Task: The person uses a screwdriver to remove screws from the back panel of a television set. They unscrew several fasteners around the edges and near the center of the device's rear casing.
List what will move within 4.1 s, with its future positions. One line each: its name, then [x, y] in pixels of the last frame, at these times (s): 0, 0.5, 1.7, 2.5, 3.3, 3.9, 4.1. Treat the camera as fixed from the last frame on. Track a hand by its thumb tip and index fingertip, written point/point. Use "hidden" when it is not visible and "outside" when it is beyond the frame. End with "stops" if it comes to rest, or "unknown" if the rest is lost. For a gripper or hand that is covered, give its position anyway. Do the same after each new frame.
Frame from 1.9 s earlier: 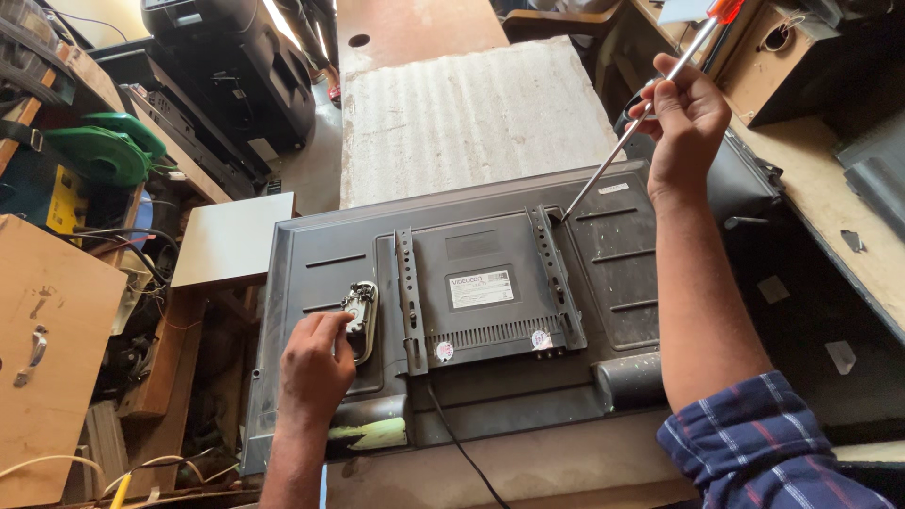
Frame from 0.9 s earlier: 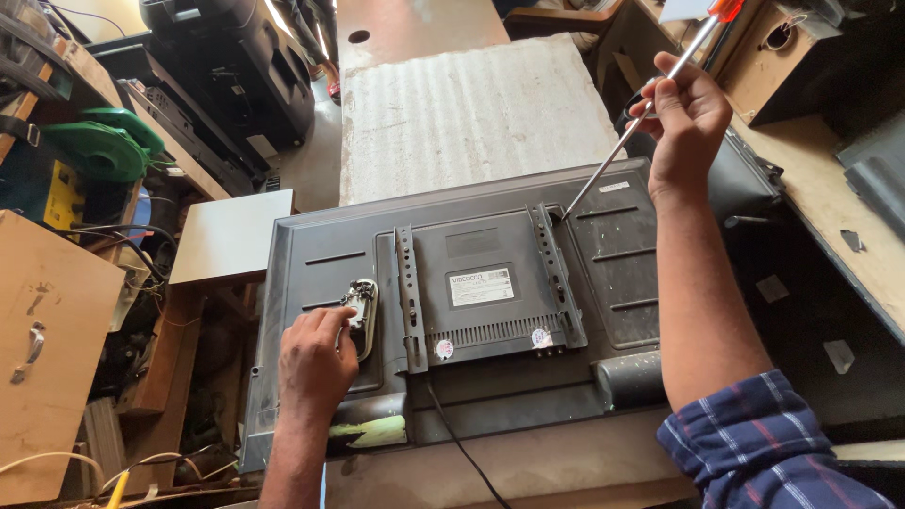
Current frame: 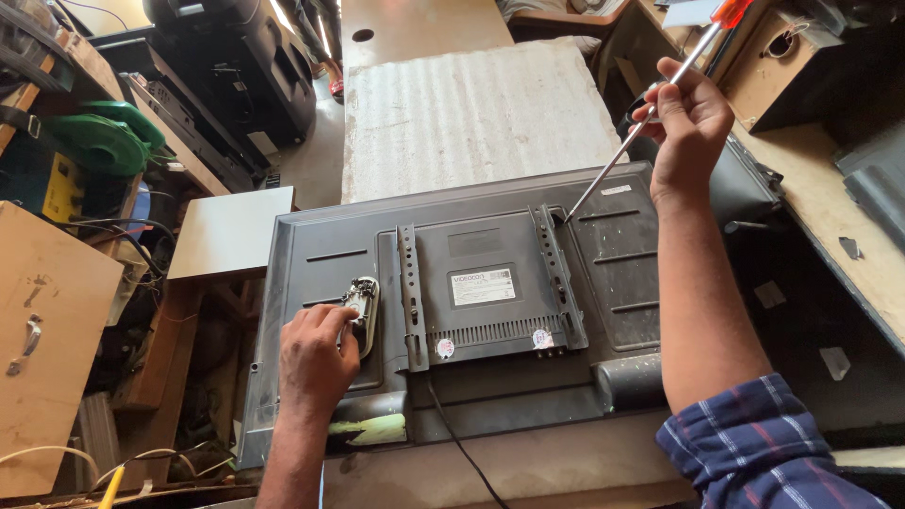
long red-handled screwdriver: [677, 76] [678, 77] [678, 77] [658, 89] [664, 87] [673, 79] [675, 78]
right hand: [668, 82]/[663, 65] [668, 82]/[664, 65] [665, 84]/[661, 67] [650, 93]/[646, 76] [657, 89]/[654, 70] stops

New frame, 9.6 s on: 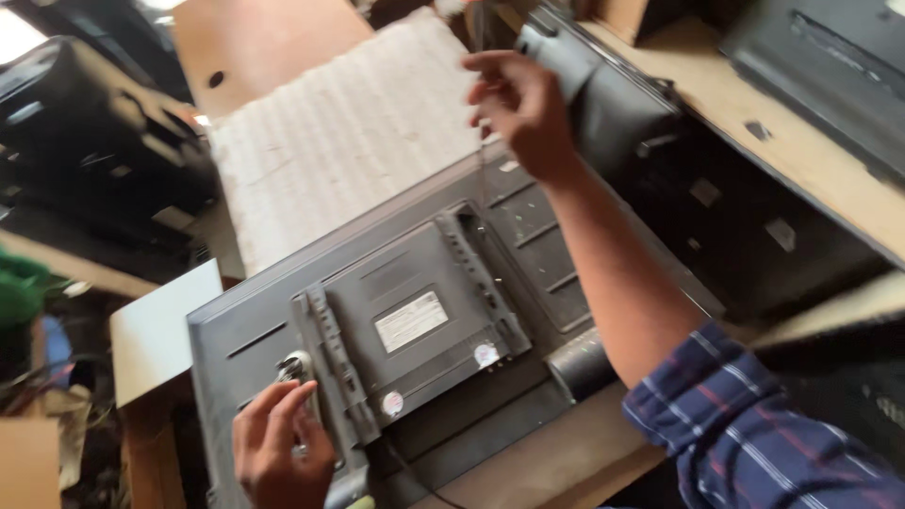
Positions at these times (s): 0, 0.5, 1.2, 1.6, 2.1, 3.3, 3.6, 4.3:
long red-handled screwdriver: [481, 64] [436, 122] [498, 147] [485, 161] [503, 189] [540, 159] [546, 158] [554, 156]
left hand: [299, 415]/[307, 384] [479, 269]/[477, 226] [495, 288]/[494, 275] [495, 290]/[496, 279] [506, 282]/[522, 264] [532, 270]/[528, 264] [534, 270]/[531, 266] [542, 276]/[538, 268]
right hand: [483, 97]/[466, 69] [442, 175]/[437, 144] [538, 91]/[477, 86] [526, 111]/[472, 111] [532, 138]/[472, 131] [598, 81]/[526, 78] [596, 94]/[515, 60] [627, 58]/[551, 50]

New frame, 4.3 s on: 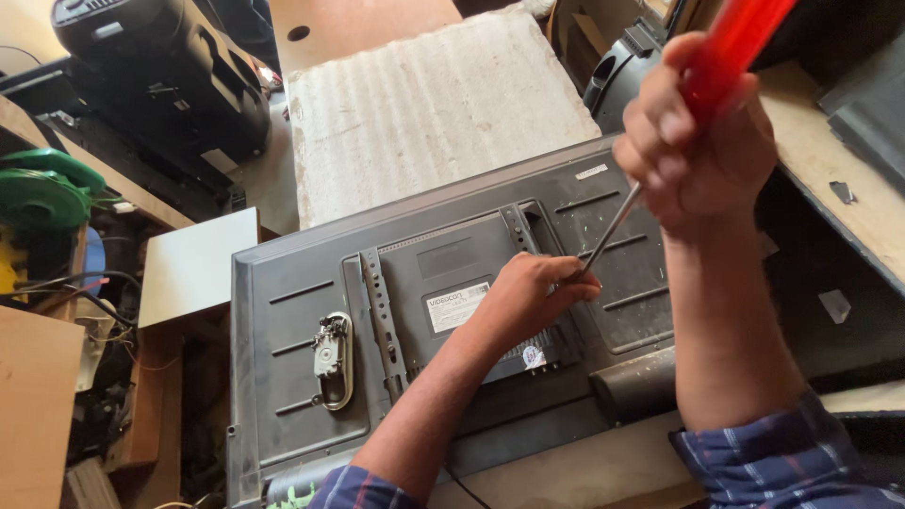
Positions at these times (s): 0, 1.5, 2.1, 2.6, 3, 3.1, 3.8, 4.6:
left hand: [596, 294]/[591, 285] [606, 271]/[609, 263] [604, 270]/[606, 260] [607, 275]/[602, 265] [604, 277]/[601, 266] [604, 276]/[602, 265] [598, 279]/[600, 271] [575, 304]/[567, 288]
right hand: [764, 91]/[684, 68] [787, 111]/[709, 50] [753, 98]/[692, 92] [792, 100]/[716, 73] [811, 81]/[705, 57] [793, 65]/[706, 54] [755, 69]/[687, 103] [741, 95]/[638, 63]

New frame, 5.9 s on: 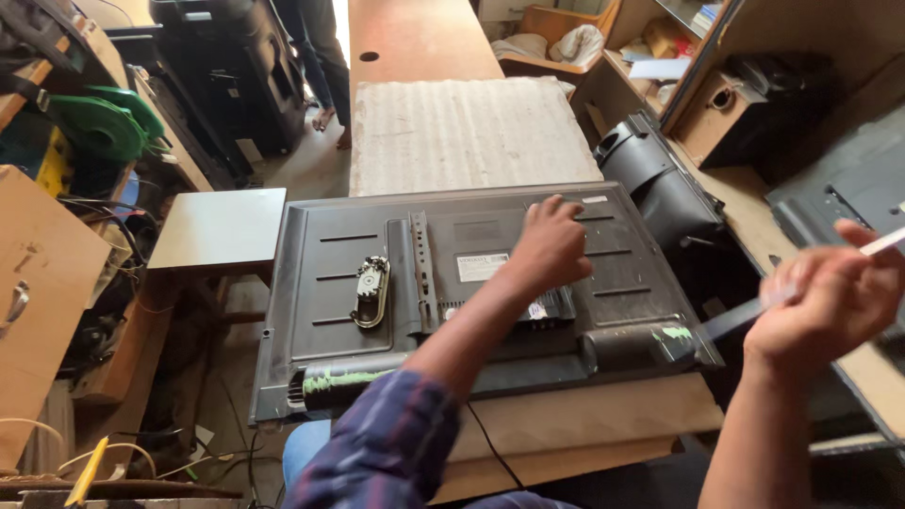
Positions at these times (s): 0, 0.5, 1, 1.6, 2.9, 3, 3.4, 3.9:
long red-handled screwdriver: [806, 286] [721, 305] [662, 302] [612, 260] [574, 231] [578, 234] [561, 224] [561, 224]
left hand: [579, 267]/[570, 260] [362, 279]/[363, 267] [361, 282]/[360, 276] [357, 316]/[352, 292] [372, 322]/[371, 309] [373, 327]/[371, 310] [376, 385]/[383, 353] [238, 438]/[268, 390]
right hand: [846, 259]/[829, 238] [724, 310]/[701, 299] [665, 303]/[645, 297] [608, 266]/[608, 241] [575, 233]/[583, 215] [584, 239]/[590, 221] [615, 257]/[612, 239] [393, 409]/[432, 346]

